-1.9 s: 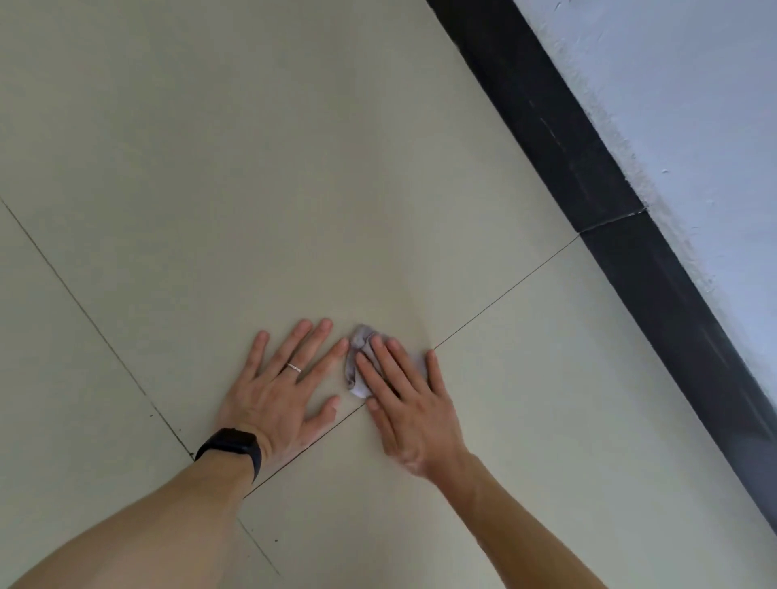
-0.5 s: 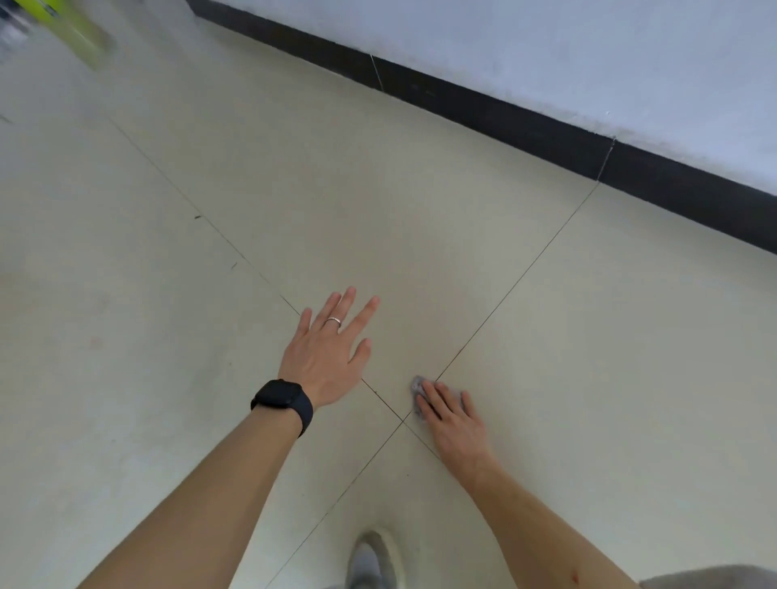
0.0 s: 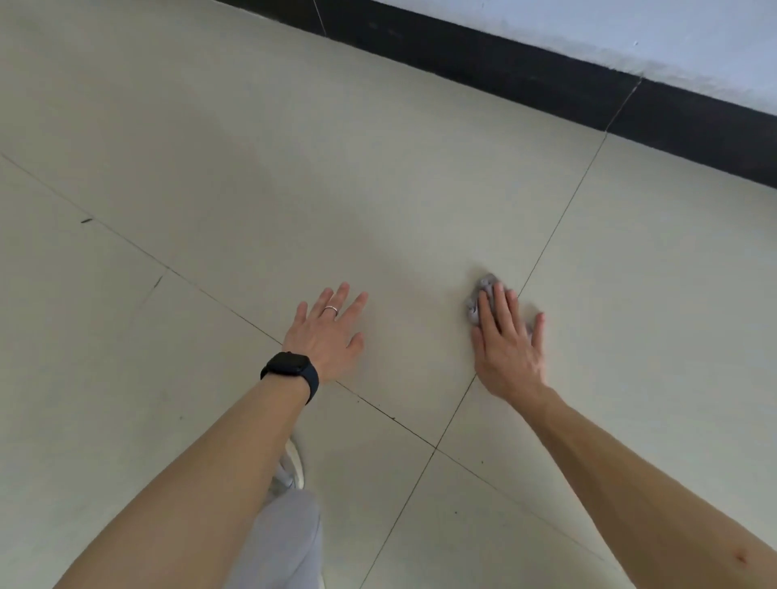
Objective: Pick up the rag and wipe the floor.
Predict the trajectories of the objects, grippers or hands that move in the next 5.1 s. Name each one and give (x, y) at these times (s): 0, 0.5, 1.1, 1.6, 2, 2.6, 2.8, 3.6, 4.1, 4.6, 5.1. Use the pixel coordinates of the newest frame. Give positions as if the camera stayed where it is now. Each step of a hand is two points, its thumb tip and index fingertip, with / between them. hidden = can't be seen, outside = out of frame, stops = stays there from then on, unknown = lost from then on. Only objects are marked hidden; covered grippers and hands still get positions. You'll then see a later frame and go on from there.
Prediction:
small gray rag: (490, 304) (403, 366) (385, 337) (389, 309) (396, 279) (506, 178) (465, 184) (481, 104) (450, 151) (441, 178) (429, 146)
left hand: (357, 328)/(360, 287) (346, 287)/(346, 250) (343, 290)/(346, 254) (343, 286)/(348, 252) (372, 215)/(372, 180) (372, 215)/(371, 179) (370, 215)/(371, 181) (372, 215)/(372, 180) (373, 215)/(373, 178) stops
right hand: (483, 330)/(489, 294) (398, 398)/(398, 360) (379, 360)/(383, 328) (385, 330)/(387, 299) (392, 302)/(388, 272) (493, 196)/(508, 171) (450, 204)/(464, 177) (456, 118)/(485, 98) (423, 179)/(442, 154) (417, 208)/(427, 180) (412, 161)/(428, 134)

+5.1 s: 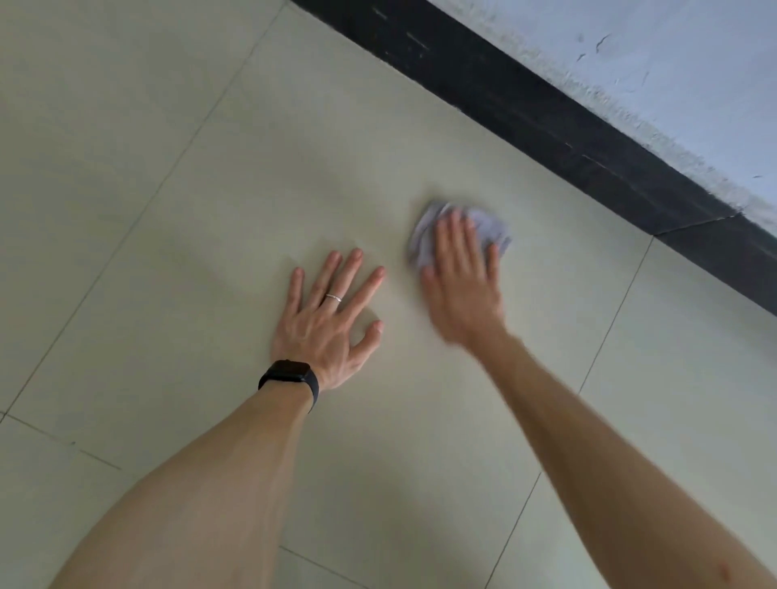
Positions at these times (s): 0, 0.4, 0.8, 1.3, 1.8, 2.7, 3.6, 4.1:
small gray rag: (458, 238) (489, 260) (477, 341) (451, 390) (406, 375) (383, 288) (377, 221) (378, 131)
left hand: (374, 321)/(374, 266) (363, 313)/(373, 267) (362, 311)/(373, 267) (298, 371)/(290, 316) (255, 414)/(249, 366) (240, 274)/(229, 225) (229, 262)/(224, 216) (235, 267)/(228, 219)
right hand: (434, 258)/(455, 216) (458, 282)/(477, 240) (446, 363)/(462, 318) (419, 414)/(428, 371) (372, 401)/(389, 355) (357, 318)/(364, 270) (357, 253)/(362, 209) (360, 154)/(370, 121)

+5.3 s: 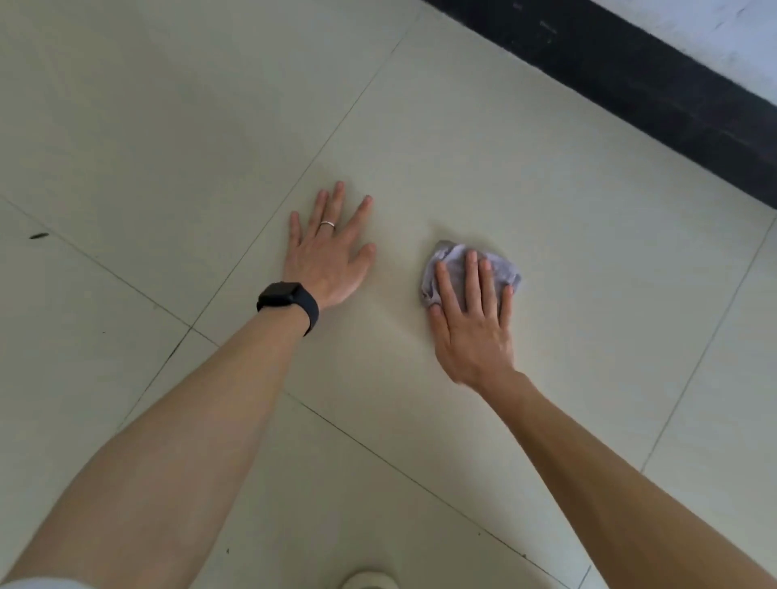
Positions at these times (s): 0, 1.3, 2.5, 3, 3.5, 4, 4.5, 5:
small gray rag: (469, 276) (473, 214) (401, 214) (422, 176) (376, 128) (437, 41) (375, 43) (341, 124)
left hand: (369, 244)/(364, 197) (264, 275)/(275, 220) (262, 255)/(261, 210) (276, 135)/(265, 89) (271, 138)/(263, 98) (271, 139)/(264, 99) (270, 138)/(262, 96) (239, 119)/(238, 82)
right hand: (441, 306)/(449, 265) (443, 235)/(456, 198) (368, 231)/(387, 198) (384, 190)/(410, 161) (343, 152)/(362, 119) (406, 61)/(426, 33) (349, 63)/(366, 32) (311, 152)/(326, 117)

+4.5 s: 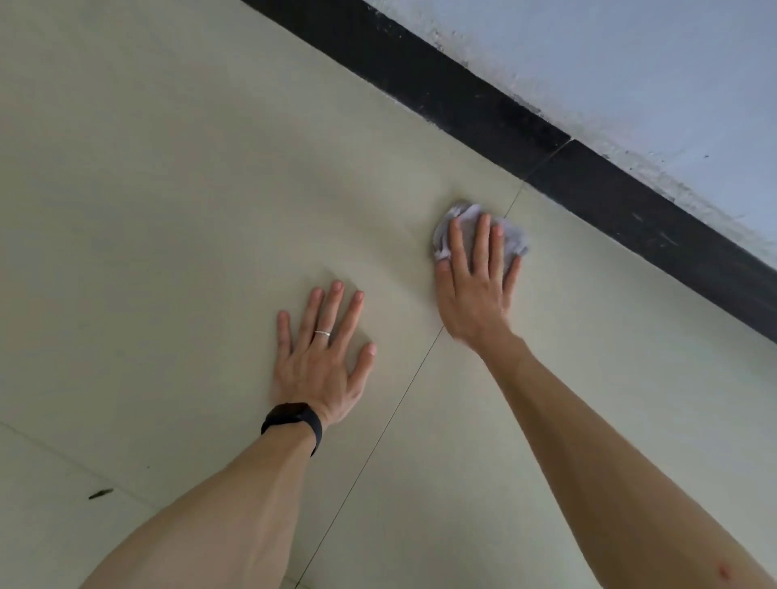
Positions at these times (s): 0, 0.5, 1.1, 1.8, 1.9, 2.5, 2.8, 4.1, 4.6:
small gray rag: (478, 238) (450, 336) (338, 480) (346, 426) (410, 320) (424, 338) (416, 277) (430, 179) (383, 205)
left hand: (364, 345)/(351, 294) (338, 341)/(332, 294) (279, 419)/(267, 370) stops
right hand: (449, 258)/(464, 220) (416, 367)/(427, 321) (318, 522)/(311, 470) (350, 460)/(325, 425) (391, 352)/(390, 310) (411, 362)/(410, 320) (397, 303)/(412, 262) (404, 197)/(423, 162) (361, 238)/(370, 197)

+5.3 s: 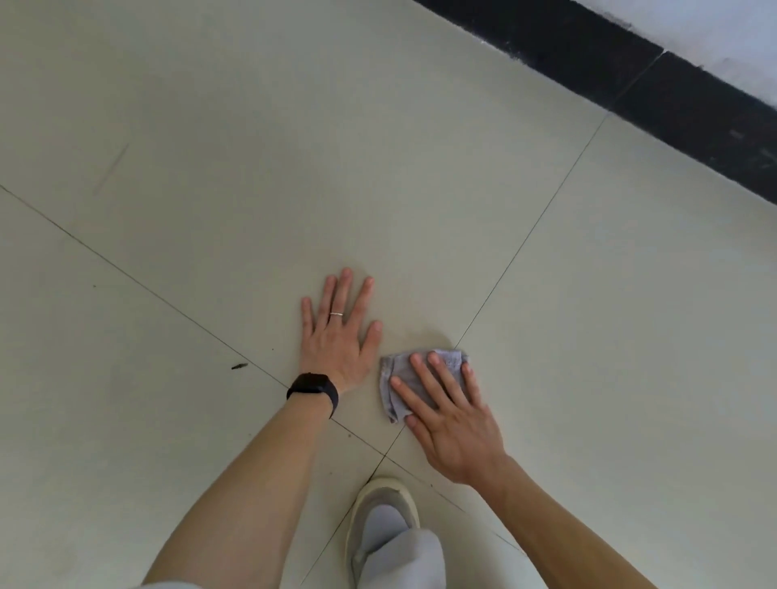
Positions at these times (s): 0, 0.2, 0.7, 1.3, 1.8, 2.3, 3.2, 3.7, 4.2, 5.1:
small gray rag: (424, 383) (423, 381) (423, 374) (440, 378) (290, 338) (268, 304) (463, 191) (517, 117) (529, 97) (321, 165)
left hand: (375, 324)/(366, 280) (352, 318)/(355, 270) (278, 297)/(301, 247) (247, 238)/(253, 196) (197, 223)/(199, 184) (198, 226)/(199, 182) (257, 152)/(247, 108) (254, 152)/(247, 109) (256, 157)/(248, 111) (258, 152)/(246, 103)
right hand: (412, 416)/(402, 376) (411, 416)/(405, 378) (404, 426)/(404, 363) (400, 384)/(435, 362) (259, 356)/(284, 322) (236, 317)/(266, 283) (424, 188)/(459, 191) (484, 113)/(522, 106) (494, 72)/(535, 81) (305, 191)/(305, 157)

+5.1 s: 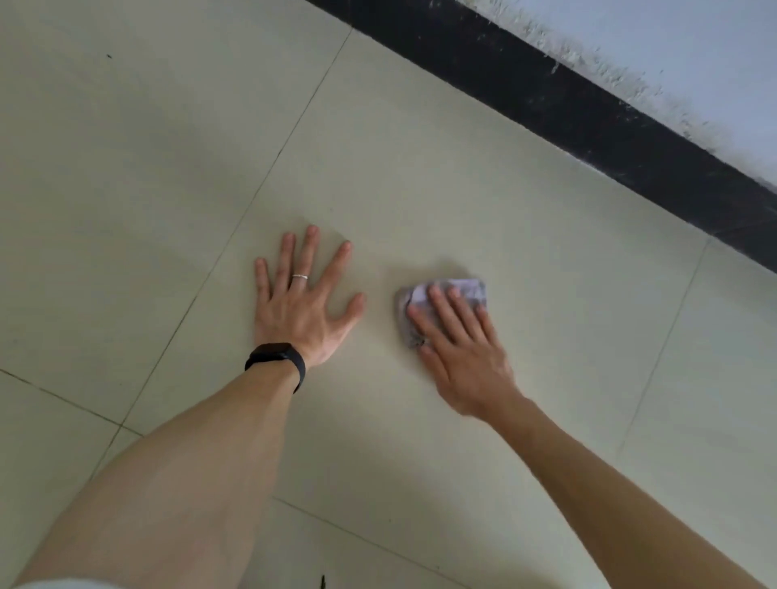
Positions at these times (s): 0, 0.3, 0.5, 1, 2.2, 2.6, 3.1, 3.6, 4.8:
small gray rag: (442, 311) (369, 406) (417, 364) (373, 500) (295, 338) (400, 227) (416, 154) (430, 110) (341, 53)
left hand: (358, 295)/(343, 241) (356, 296)/(342, 242) (355, 297)/(341, 244) (276, 378)/(258, 327) (168, 362)/(167, 321) (248, 300)/(230, 248) (252, 299)/(232, 249) stops
right hand: (426, 341)/(419, 300) (350, 445)/(345, 399) (400, 398)/(396, 354) (333, 537)/(342, 483) (267, 373)/(265, 326) (376, 256)/(388, 214) (388, 171)/(406, 133) (405, 127)/(423, 94) (320, 78)/(326, 46)

